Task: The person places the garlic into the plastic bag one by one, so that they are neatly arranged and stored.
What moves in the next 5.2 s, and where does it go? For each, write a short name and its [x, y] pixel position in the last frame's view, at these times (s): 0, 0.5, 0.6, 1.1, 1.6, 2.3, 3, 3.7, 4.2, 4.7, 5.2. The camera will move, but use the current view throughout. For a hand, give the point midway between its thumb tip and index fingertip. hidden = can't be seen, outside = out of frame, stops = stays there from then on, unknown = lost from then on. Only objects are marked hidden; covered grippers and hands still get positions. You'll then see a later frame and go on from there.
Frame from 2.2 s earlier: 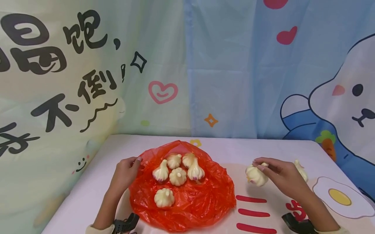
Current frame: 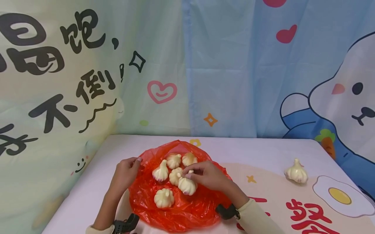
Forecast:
white garlic bulb: [187, 185] [182, 192] stops
white garlic bulb: [297, 172] [297, 172] [297, 172] [297, 172] [297, 172] [297, 172] [297, 172] [297, 172] [297, 172] [294, 173] [285, 171]
right hand: [189, 173] [182, 182] [182, 183] [183, 182] [192, 177] [220, 172] [255, 160] [296, 144] [294, 153] [292, 157] [282, 155]

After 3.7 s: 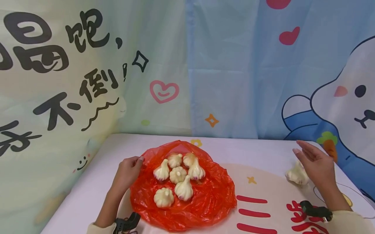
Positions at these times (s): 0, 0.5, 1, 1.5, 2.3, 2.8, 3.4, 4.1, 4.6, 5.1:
white garlic bulb: [297, 174] [297, 174] [295, 174] [286, 172] [256, 165] [236, 169] [217, 173] [200, 185] [201, 188] [201, 191]
right hand: [297, 146] [295, 155] [293, 159] [283, 157] [255, 152] [234, 158] [215, 162] [199, 174] [199, 177] [197, 180]

